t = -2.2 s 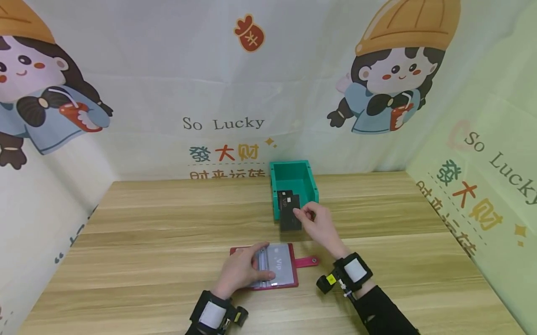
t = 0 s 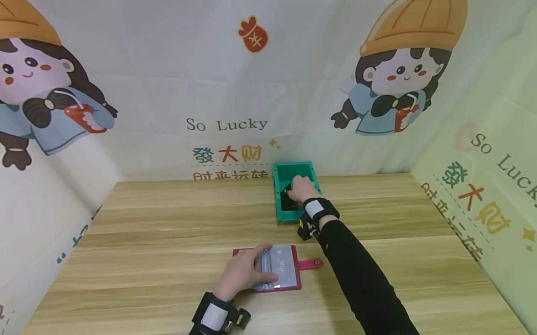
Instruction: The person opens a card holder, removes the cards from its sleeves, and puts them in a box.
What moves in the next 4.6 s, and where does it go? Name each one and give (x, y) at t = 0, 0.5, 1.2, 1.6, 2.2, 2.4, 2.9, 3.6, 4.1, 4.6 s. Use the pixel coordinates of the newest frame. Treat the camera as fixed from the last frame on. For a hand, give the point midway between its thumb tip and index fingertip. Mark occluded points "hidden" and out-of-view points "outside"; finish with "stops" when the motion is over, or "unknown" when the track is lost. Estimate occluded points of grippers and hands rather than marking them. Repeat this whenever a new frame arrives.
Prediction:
right hand: (283, 191) (286, 193) (285, 190) (288, 197) (286, 206) (284, 211) (287, 224) (280, 240) (278, 243) (279, 235)

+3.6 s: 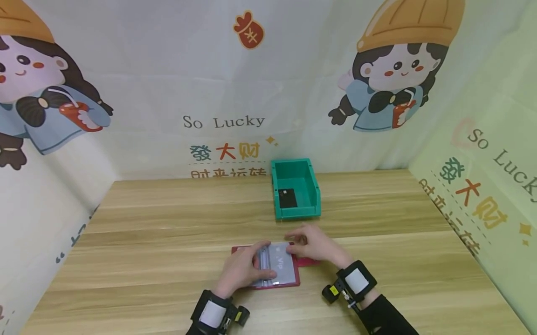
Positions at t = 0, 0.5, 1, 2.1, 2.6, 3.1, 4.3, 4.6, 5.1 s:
left hand: (267, 252) (267, 251) (266, 248) (258, 238) (253, 235) (248, 245) (260, 254) stops
right hand: (278, 237) (276, 241) (277, 233) (276, 234) (262, 248) (263, 254) (277, 245) stops

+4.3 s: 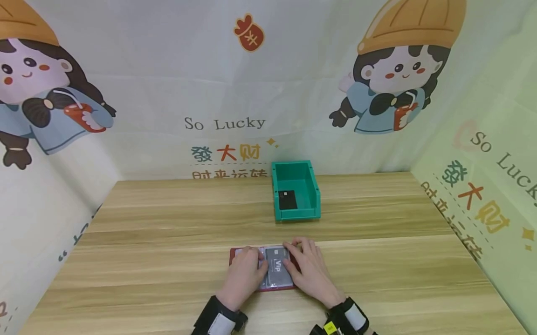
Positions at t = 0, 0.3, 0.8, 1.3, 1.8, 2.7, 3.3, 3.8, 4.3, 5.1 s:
black VIP card: (278, 266) (278, 266) (278, 266) (277, 266) (277, 266) (269, 266) (259, 264) (260, 263) (270, 262) (280, 256)
left hand: (259, 256) (260, 254) (259, 253) (260, 255) (261, 255) (255, 252) (247, 250) (247, 249) (255, 249) (259, 248)

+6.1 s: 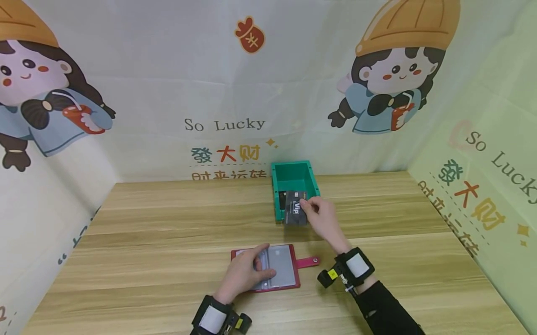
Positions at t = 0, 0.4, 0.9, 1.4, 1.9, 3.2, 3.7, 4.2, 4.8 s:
black VIP card: (296, 207) (295, 190) (290, 183) (288, 194) (288, 198) stops
right hand: (294, 203) (292, 187) (289, 180) (285, 188) (282, 193) (283, 192) (278, 199) (280, 215) (278, 235)

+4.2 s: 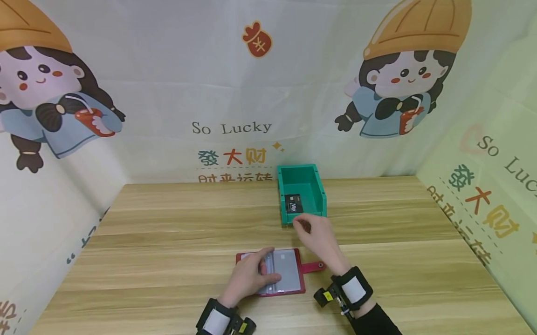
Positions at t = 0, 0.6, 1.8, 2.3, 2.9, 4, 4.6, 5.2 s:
right hand: (285, 219) (283, 239) (277, 248) (278, 247) (280, 247) (271, 255) (279, 249) (278, 250)

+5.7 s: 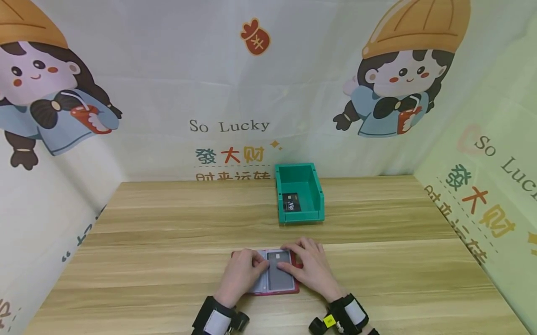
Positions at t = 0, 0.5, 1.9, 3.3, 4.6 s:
plain black chip card: (280, 271) (280, 272) (278, 271) (259, 267) (274, 265)
left hand: (262, 259) (263, 259) (263, 258) (247, 254) (259, 252)

